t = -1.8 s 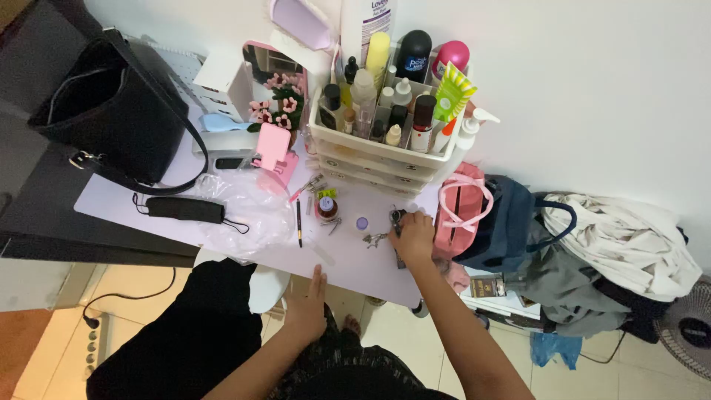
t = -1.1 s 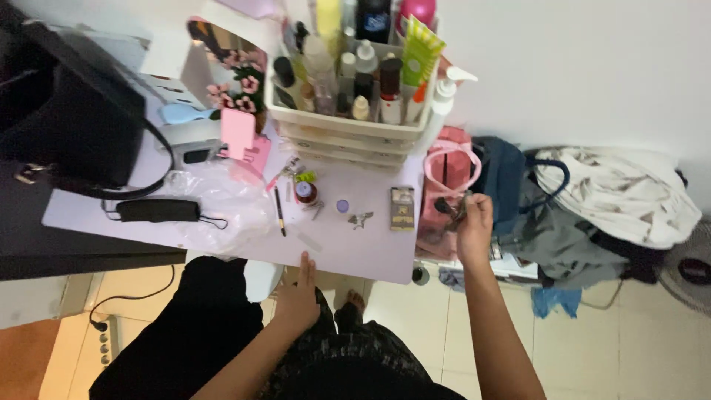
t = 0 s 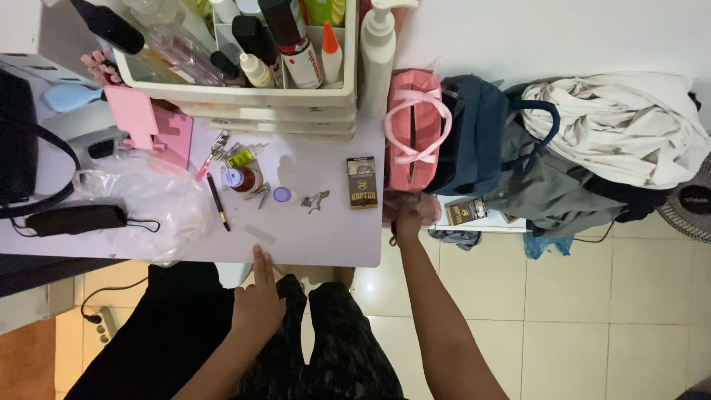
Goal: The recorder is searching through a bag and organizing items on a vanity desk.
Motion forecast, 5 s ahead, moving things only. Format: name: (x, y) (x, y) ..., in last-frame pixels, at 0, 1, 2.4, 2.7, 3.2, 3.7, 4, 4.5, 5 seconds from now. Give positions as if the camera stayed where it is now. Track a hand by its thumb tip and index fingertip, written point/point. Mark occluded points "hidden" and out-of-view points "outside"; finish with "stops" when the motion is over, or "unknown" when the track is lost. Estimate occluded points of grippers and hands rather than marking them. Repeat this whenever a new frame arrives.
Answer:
dark wristwatch: (394, 233) (408, 207) stops
dark cigarette pack: (464, 210) (471, 207) (515, 213) (503, 195) (504, 189) (499, 187) (493, 187) (455, 231) (323, 272)
left hand: (282, 301)/(263, 255) (285, 294)/(262, 259) (294, 295)/(265, 259) (293, 290)/(267, 252) (292, 288)/(265, 250) (291, 286)/(265, 248) (292, 284)/(264, 250) (317, 276)/(294, 269) (296, 278)/(274, 268)
right hand: (396, 206)/(401, 194) (461, 201)/(462, 218) (513, 193)/(507, 200) (486, 193)/(503, 190) (488, 194)/(515, 191) (477, 189)/(507, 185) (477, 198)/(503, 194) (446, 246)/(445, 234) (316, 296)/(330, 260)

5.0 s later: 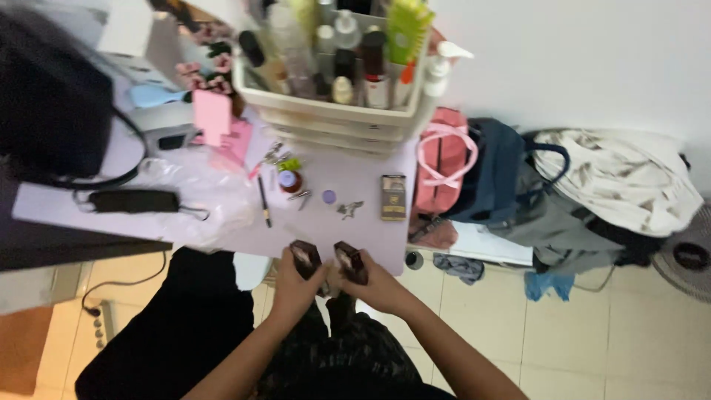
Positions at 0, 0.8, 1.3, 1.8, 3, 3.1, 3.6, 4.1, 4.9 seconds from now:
dark cigarette pack: (350, 262) (273, 263) (260, 254) (219, 228) (222, 195) (165, 222) (193, 288) (193, 272) hidden
second dark cigarette pack: (304, 259) (261, 263) (233, 245) (204, 226) hidden hidden hidden hidden hidden
black face mask: (133, 201) (133, 201) (152, 202) (183, 187) (211, 197) (159, 201) (172, 265) (210, 250) hidden
clear plastic bag: (200, 198) (200, 198) (200, 198) (200, 198) (174, 204) (149, 210) (153, 238) (177, 274) (265, 323)
left hand: (326, 265)/(305, 255) (260, 282)/(262, 264) (153, 218)/(151, 187) (162, 206)/(157, 200) (154, 204)/(159, 207) (144, 212)/(150, 216) (100, 237)/(97, 247) (167, 276)/(174, 283) (265, 364)/(258, 347)
right hand: (341, 284)/(354, 255) (270, 269)/(280, 267) (252, 250)/(260, 250) (216, 230)/(219, 220) (211, 202)/(232, 145) (167, 235)/(163, 153) (188, 304)/(178, 237) (207, 284)/(210, 239) (289, 333)/(292, 321)

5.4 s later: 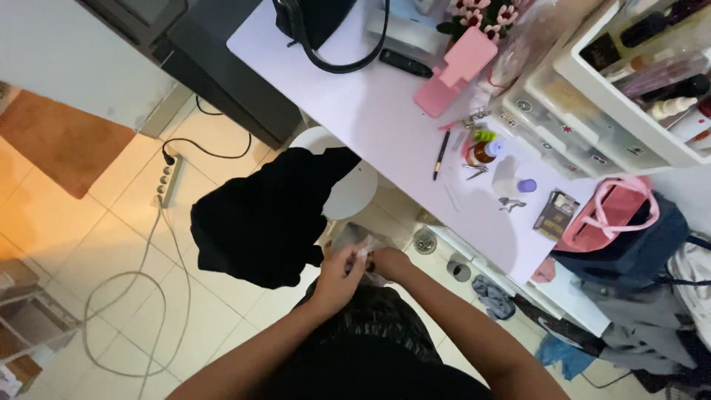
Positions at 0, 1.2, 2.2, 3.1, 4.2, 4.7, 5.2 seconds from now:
clear plastic bag: (358, 244) (329, 191) (285, 194) stops
black makeup pencil: (441, 154) (431, 153) (447, 198) (448, 214) (451, 196) (433, 184) (395, 161)
left hand: (363, 260)/(359, 259) (313, 187)/(302, 183) (387, 169)/(391, 158) (450, 158)/(445, 149) (429, 205)/(431, 202) (428, 204)/(428, 198) (398, 178)/(393, 176)
right hand: (364, 272)/(372, 270) (429, 168)/(441, 167) (446, 205)/(440, 205) (447, 227)/(453, 230) (444, 203)/(445, 205) (446, 168)/(432, 182) (440, 158)/(470, 137)

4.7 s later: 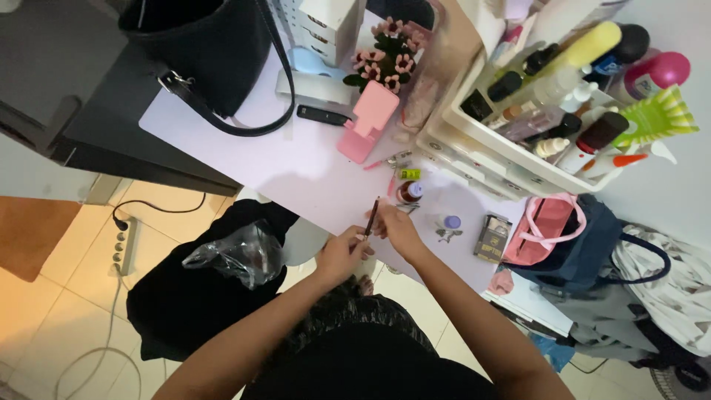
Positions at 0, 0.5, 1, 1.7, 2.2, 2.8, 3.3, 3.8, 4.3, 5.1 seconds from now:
black makeup pencil: (371, 218) (332, 199) (340, 194) (336, 188) (341, 190) (348, 185) (333, 174) outside outside hidden
small metallic pencil cap: hidden hidden hidden (382, 162) (376, 154) (367, 163) (346, 165) hidden hidden hidden
left hand: (366, 242)/(366, 235) (334, 221)/(331, 219) (337, 214)/(334, 211) (333, 209)/(330, 205) (334, 208)/(330, 201) (335, 207)/(333, 199) (326, 187)/(331, 171) outside (229, 18)/(234, 1) (282, 20)/(281, 21)
right hand: (376, 205)/(367, 219) (369, 195)/(395, 169) (378, 190)/(396, 171) (383, 173)/(386, 173) (374, 158)/(372, 160) (362, 170)/(361, 167) (340, 174)/(339, 170) (352, 167)/(347, 163) (360, 163)/(355, 164) (361, 175)/(357, 175)

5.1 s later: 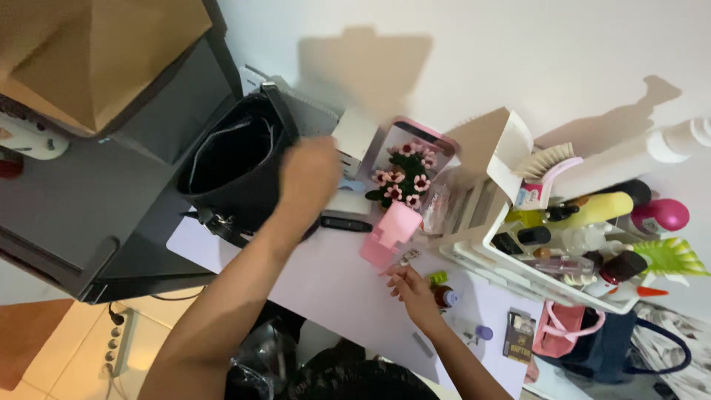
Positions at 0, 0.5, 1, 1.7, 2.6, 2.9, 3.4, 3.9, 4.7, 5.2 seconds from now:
light blue hairbrush: (351, 187) (345, 183) (346, 220) (350, 310) (386, 333) (407, 324) (411, 329) (421, 338) (429, 365) (415, 375)
left hand: (328, 156)/(327, 156) (338, 182)/(320, 165) (341, 182)/(342, 174) (337, 313)/(336, 302) (389, 359)/(395, 358) (380, 339)/(370, 315) (427, 373)/(399, 357) (426, 375)/(415, 382) (415, 389)/(423, 395) (430, 397)/(403, 378)
right hand: (396, 279)/(391, 277) (405, 281)/(396, 279) (399, 281)/(392, 280) (379, 318)/(372, 317) (409, 353)/(401, 343) (432, 356)/(425, 345) (436, 373)/(434, 342) (429, 384)/(442, 375) outside/(449, 399) outside/(438, 396)

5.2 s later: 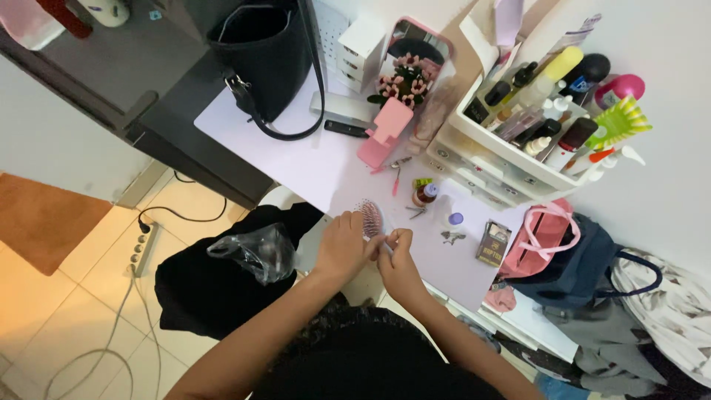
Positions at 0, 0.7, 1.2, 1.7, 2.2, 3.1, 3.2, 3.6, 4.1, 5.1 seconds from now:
light blue hairbrush: (372, 221) (375, 252) (384, 259) (394, 276) (447, 335) (506, 299) (530, 297) (480, 278) (449, 262) (416, 248)
left hand: (381, 238)/(360, 222) (369, 222)/(364, 242) (395, 271)/(368, 242) (384, 266)/(389, 274) (353, 222)/(348, 245) (375, 292)/(369, 298) (368, 292)/(366, 291) (392, 268)/(400, 274) (407, 328)/(418, 298) (396, 252)/(396, 257)
right hand: (381, 249)/(389, 242) (390, 278)/(396, 269) (398, 284)/(406, 275) (404, 301)/(411, 294) (437, 328)/(450, 326) (490, 321)/(494, 312) (515, 319)/(525, 312) (481, 304)/(486, 292) (458, 289)/(461, 274) (428, 271)/(427, 260)

